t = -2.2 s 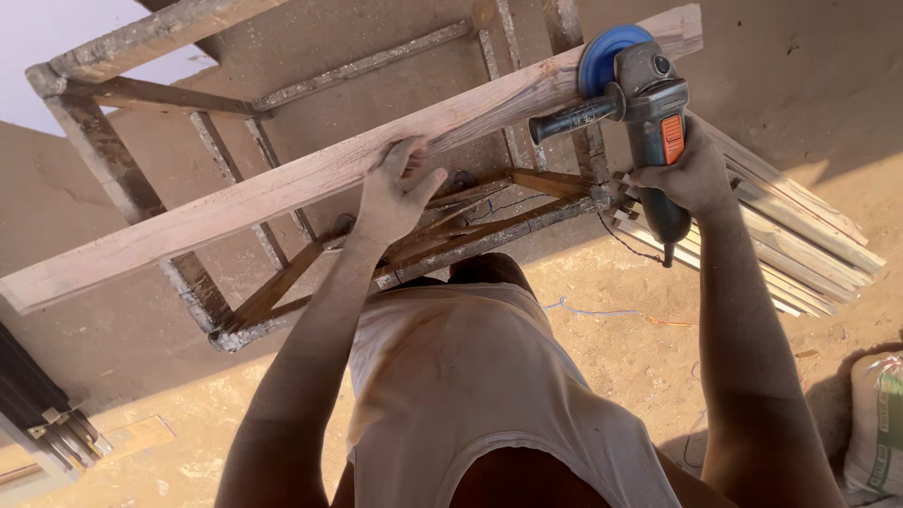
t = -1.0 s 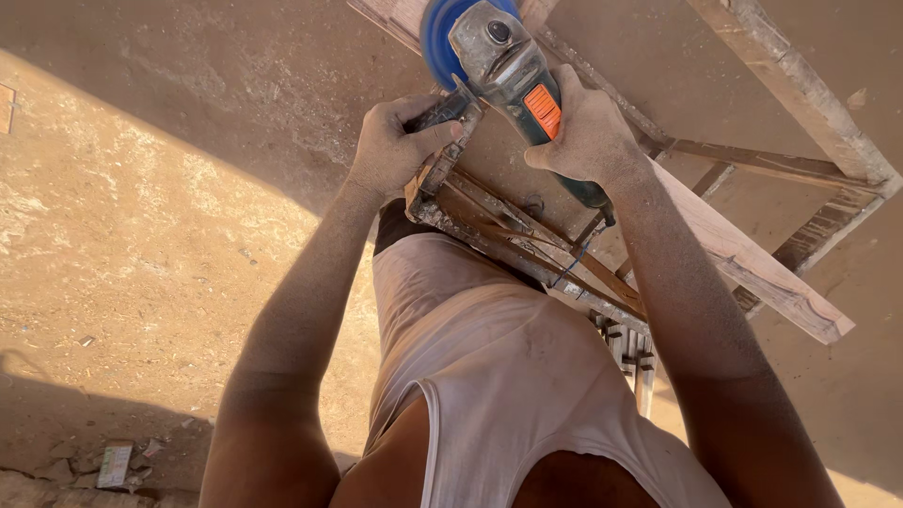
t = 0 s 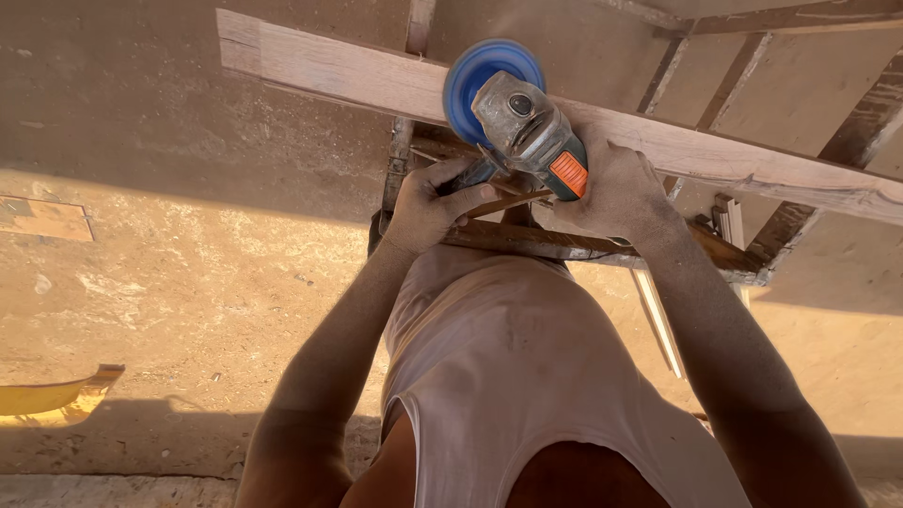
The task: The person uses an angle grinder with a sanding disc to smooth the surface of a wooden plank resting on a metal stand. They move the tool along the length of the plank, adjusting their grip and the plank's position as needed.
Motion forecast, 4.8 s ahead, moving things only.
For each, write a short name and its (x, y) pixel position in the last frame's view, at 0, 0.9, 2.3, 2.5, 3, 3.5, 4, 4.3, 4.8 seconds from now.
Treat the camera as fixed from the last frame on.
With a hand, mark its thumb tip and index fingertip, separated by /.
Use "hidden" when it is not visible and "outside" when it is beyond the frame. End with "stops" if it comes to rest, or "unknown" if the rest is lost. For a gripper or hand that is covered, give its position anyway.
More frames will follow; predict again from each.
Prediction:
angle grinder with blue sanding disc: (533, 137) (711, 170) (852, 176) (809, 170) (682, 131) (491, 138) (323, 132) (337, 128) (368, 128)
left hand: (490, 189)/(485, 168) (668, 193)/(659, 181) (831, 164)/(824, 157) (781, 165)/(769, 154) (637, 151)/(619, 135) (444, 184)/(437, 178) (298, 198)/(299, 180) (298, 196)/(299, 173) (329, 194)/(340, 179)
right hand: (554, 211)/(574, 129) (692, 231)/(729, 187) (797, 226)/(833, 205) (772, 228)/(802, 203) (679, 209)/(704, 167) (516, 218)/(536, 142) (393, 197)/(381, 115) (393, 194)/(381, 103) (423, 199)/(414, 105)

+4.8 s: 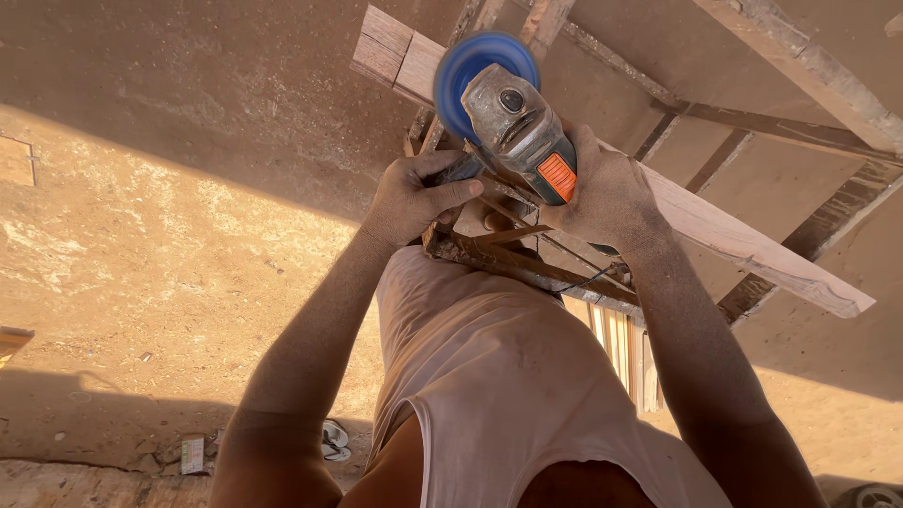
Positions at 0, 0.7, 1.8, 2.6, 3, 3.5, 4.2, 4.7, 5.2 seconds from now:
angle grinder with blue sanding disc: (526, 137) (652, 221) (592, 115) (578, 122) (637, 179) (679, 221) (778, 301) (782, 295) (798, 296)
left hand: (479, 187)/(478, 174) (600, 232)/(601, 206) (426, 103)/(420, 86) (524, 163)/(513, 142) (593, 205)/(582, 188) (635, 237)/(624, 227) (749, 299)/(734, 292) (775, 295)/(768, 286) (800, 285)/(789, 272)
right hand: (550, 213)/(568, 128) (613, 277)/(657, 234) (577, 188)/(618, 128) (587, 202)/(615, 127) (623, 248)/(661, 195) (659, 281)/(700, 235) (738, 338)/(772, 318) (743, 333)/(769, 313) (748, 320)/(777, 310)

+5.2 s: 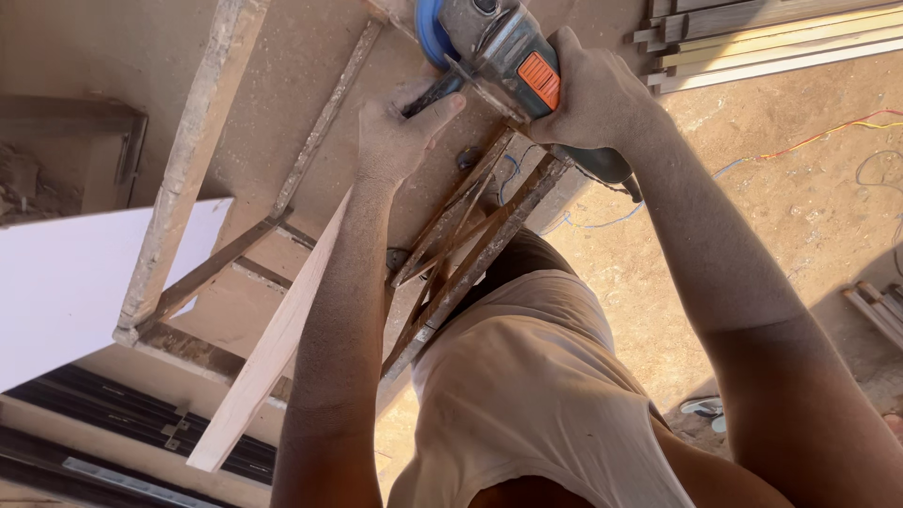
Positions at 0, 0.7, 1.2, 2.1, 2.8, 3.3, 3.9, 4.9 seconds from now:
angle grinder with blue sanding disc: (511, 59) (282, 325) (232, 417) (221, 420) (273, 349) (315, 274) (491, 122) (243, 371)
left hand: (458, 103)/(451, 97) (287, 369)/(297, 366) (244, 461)/(254, 441) (238, 464)/(249, 441) (275, 404)/(287, 384) (310, 331)/(321, 323) (449, 189)/(457, 183) (244, 414)/(254, 403)
right hand: (539, 134)/(552, 65) (341, 345)/(312, 295) (282, 422)/(242, 383) (264, 435)/(224, 393) (328, 375)/(294, 322) (368, 316)/(349, 250) (541, 175)/(535, 99) (316, 396)/(269, 347)

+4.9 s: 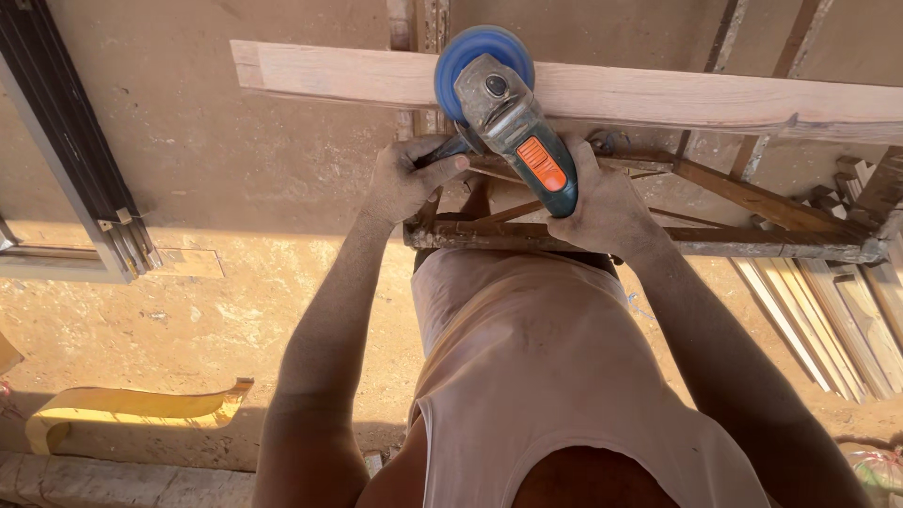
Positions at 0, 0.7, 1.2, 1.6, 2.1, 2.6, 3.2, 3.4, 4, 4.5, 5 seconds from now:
angle grinder with blue sanding disc: (512, 124) (531, 148) (770, 164) (852, 163) outside (620, 104) (653, 136) (753, 151) outside outside outside
left hand: (463, 160)/(459, 158) (491, 186)/(489, 172) (709, 184)/(704, 166) (794, 185)/(778, 171) outside (570, 146)/(560, 147) (596, 174)/(587, 171) (699, 181)/(689, 176) outside outside outside
right hand: (553, 221)/(565, 135) (587, 240)/(596, 171) (765, 264)/(805, 202) (828, 269)/(875, 208) (893, 263)/outside (654, 207)/(677, 139) (687, 236)/(708, 180) (763, 253)/(796, 195) outside outside outside

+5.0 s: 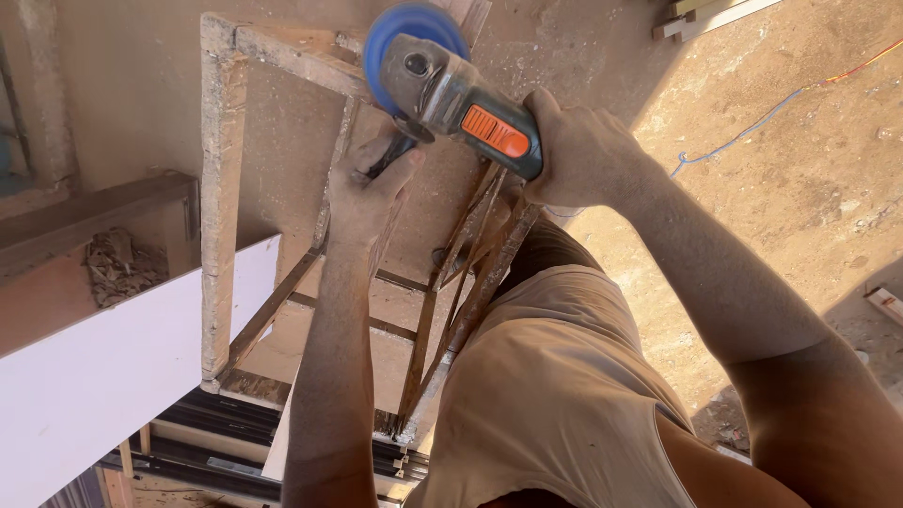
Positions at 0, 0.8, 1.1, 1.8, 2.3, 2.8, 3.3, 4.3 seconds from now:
angle grinder with blue sanding disc: (451, 96) (335, 256) (292, 349) (247, 437) (306, 378) (371, 290) (533, 76) (455, 347)
left hand: (416, 158)/(417, 144) (335, 310)/(339, 297) (308, 396)/(314, 382) (272, 474)/(282, 450) (317, 432)/(328, 406) (375, 351)/(385, 338) (497, 183)/(500, 172) (428, 398)/(441, 345)
right hand: (526, 190)/(530, 118) (431, 294)/(408, 236) (380, 371)/(339, 316) (308, 431)/(269, 401) (382, 394)/(338, 345) (462, 316)/(423, 263) (664, 147)/(637, 45) (528, 364)/(489, 331)

